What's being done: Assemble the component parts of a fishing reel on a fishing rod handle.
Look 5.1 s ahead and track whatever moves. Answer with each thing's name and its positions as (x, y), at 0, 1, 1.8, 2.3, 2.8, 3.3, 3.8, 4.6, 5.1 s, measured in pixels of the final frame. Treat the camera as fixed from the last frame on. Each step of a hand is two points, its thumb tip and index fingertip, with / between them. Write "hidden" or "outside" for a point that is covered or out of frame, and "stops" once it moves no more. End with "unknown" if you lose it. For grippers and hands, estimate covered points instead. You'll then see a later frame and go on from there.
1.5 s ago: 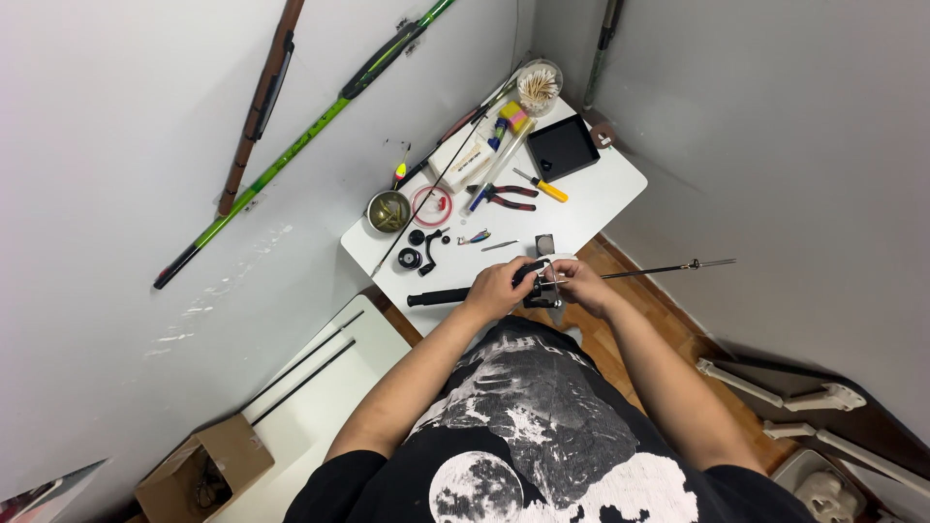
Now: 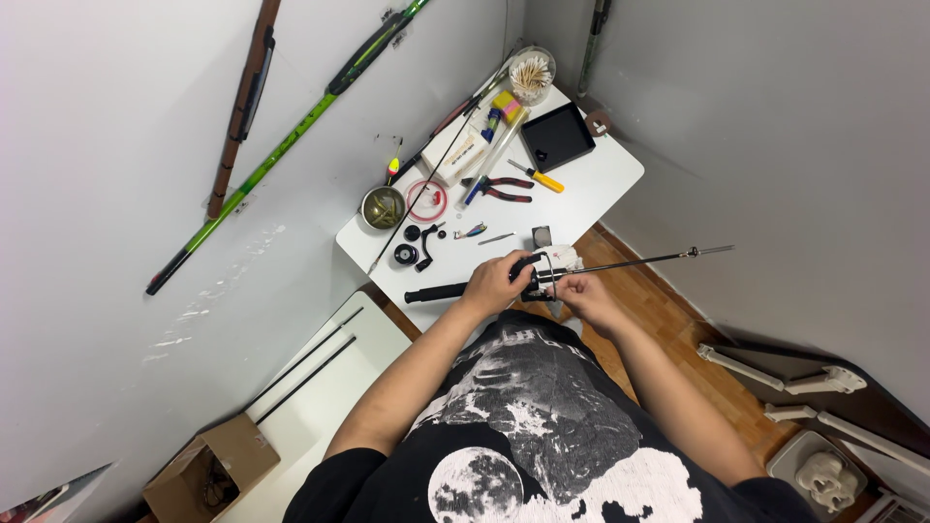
cotton swab: (552, 282) (545, 275) (544, 265) (545, 273) (551, 279) (547, 273) (545, 267) (552, 279) (540, 263)
right hand: (555, 291)/(554, 295) (548, 273)/(546, 271) (541, 271)/(545, 270) (547, 269)/(550, 274) (549, 275)/(552, 280) (548, 275)/(551, 279) (544, 270)/(551, 275) (548, 281)/(549, 284) (543, 265)/(543, 264)

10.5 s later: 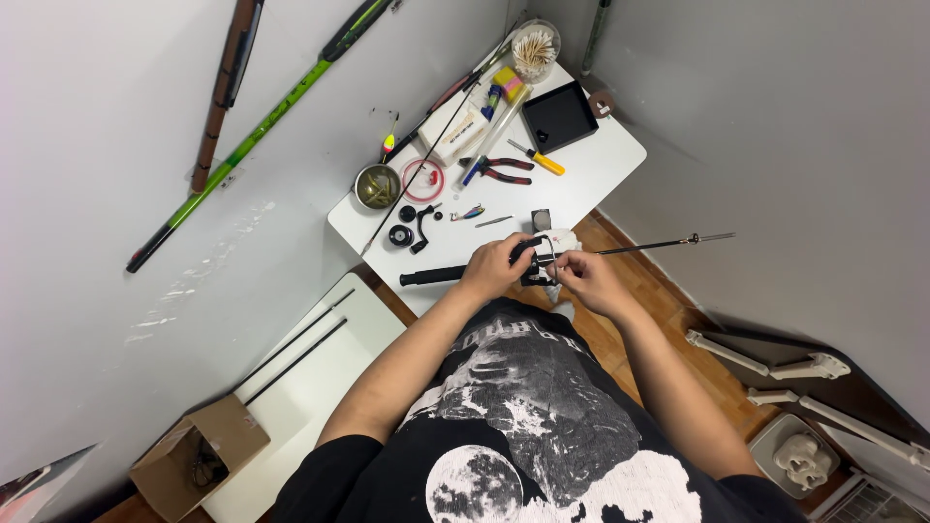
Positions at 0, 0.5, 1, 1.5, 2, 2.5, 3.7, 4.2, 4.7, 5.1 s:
left hand: (532, 251)/(531, 239) (536, 251)/(535, 239) (536, 252)/(534, 241) (536, 251)/(535, 241) (538, 253)/(536, 242) (537, 253)/(536, 241) (539, 252)/(537, 243) (545, 264)/(537, 240) stops
right hand: (552, 271)/(553, 274) (548, 260)/(554, 267) (549, 258)/(554, 264) (558, 273)/(559, 277) (558, 268)/(554, 272) (553, 263)/(547, 269) (558, 261)/(556, 256) (561, 256)/(555, 253) stops

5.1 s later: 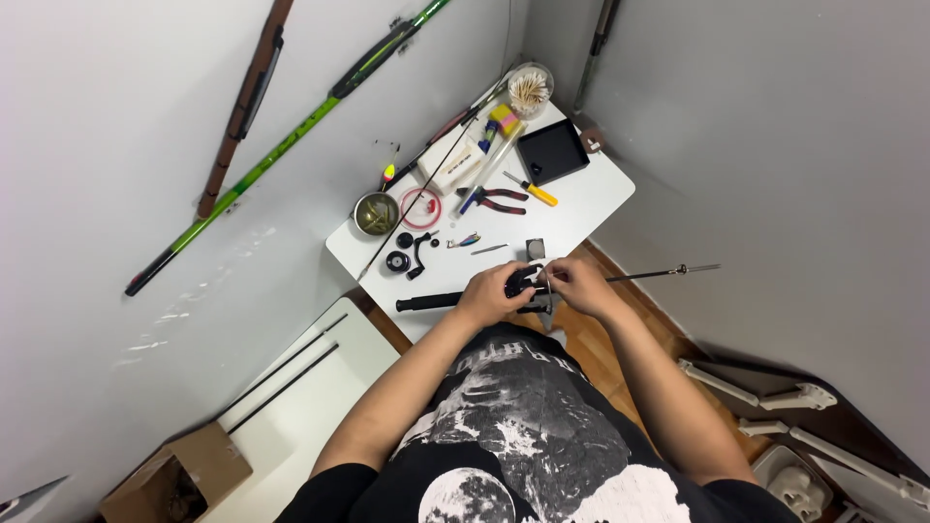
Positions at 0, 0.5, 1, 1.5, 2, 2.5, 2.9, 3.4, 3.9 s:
cotton swab: (543, 276) (541, 278) (543, 280) (541, 281) (539, 288) (537, 290) stops
right hand: (545, 277)/(544, 277) (546, 276)/(544, 282) (544, 279)/(539, 281) (544, 277)/(538, 283) (537, 290)/(533, 289) (537, 293)/(530, 293) (537, 296)/(529, 297) stops

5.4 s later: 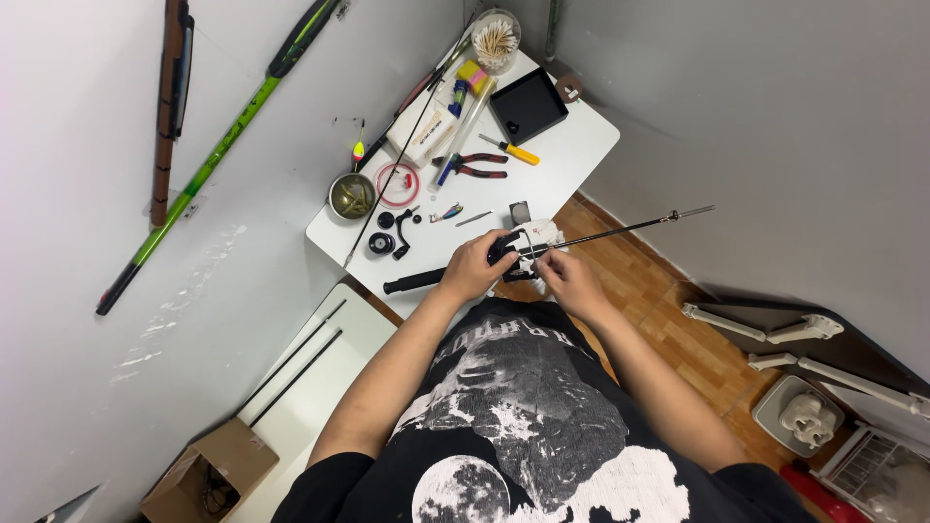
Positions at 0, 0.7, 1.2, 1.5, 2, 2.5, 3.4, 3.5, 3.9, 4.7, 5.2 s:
cotton swab: (530, 260) (531, 256) (530, 259) (537, 255) (534, 254) (537, 255) (539, 254) (539, 254) (544, 251) (551, 255) (532, 254)
right hand: (536, 266)/(537, 273) (537, 261)/(543, 267) (538, 266)/(539, 269) (542, 258)/(544, 262) (540, 261)/(542, 263) (544, 258)/(543, 258) (542, 261)/(545, 260) (541, 260)/(546, 261) (547, 258)/(551, 258) (550, 259)/(556, 261) (536, 263)/(539, 263)

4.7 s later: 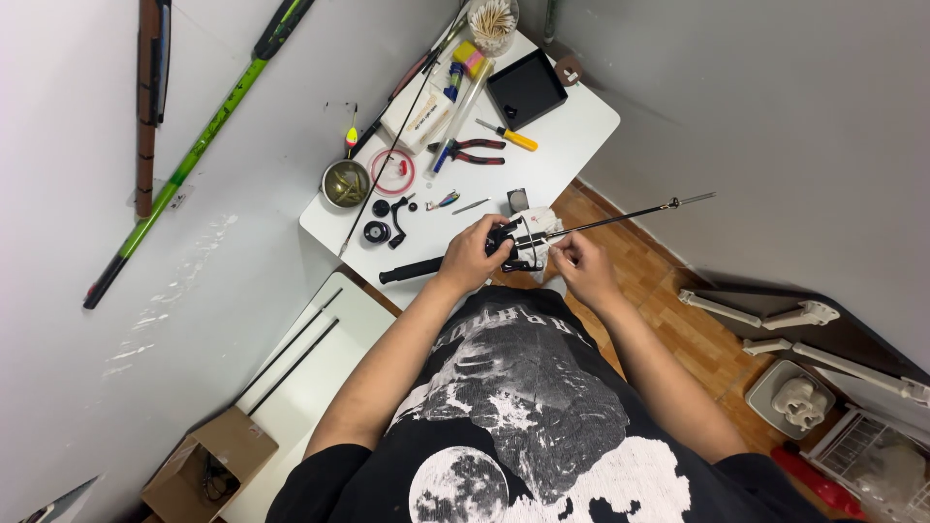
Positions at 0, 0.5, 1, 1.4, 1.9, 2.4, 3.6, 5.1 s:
cotton swab: (552, 245) (534, 245) (538, 226) (555, 235) (531, 249) stops
right hand: (552, 250)/(558, 252) (538, 254)/(541, 254) (534, 233)/(534, 227) (556, 237)/(553, 236) (534, 257)/(532, 258) (529, 255)/(532, 256) (527, 248)/(521, 242) (531, 248)/(529, 247)

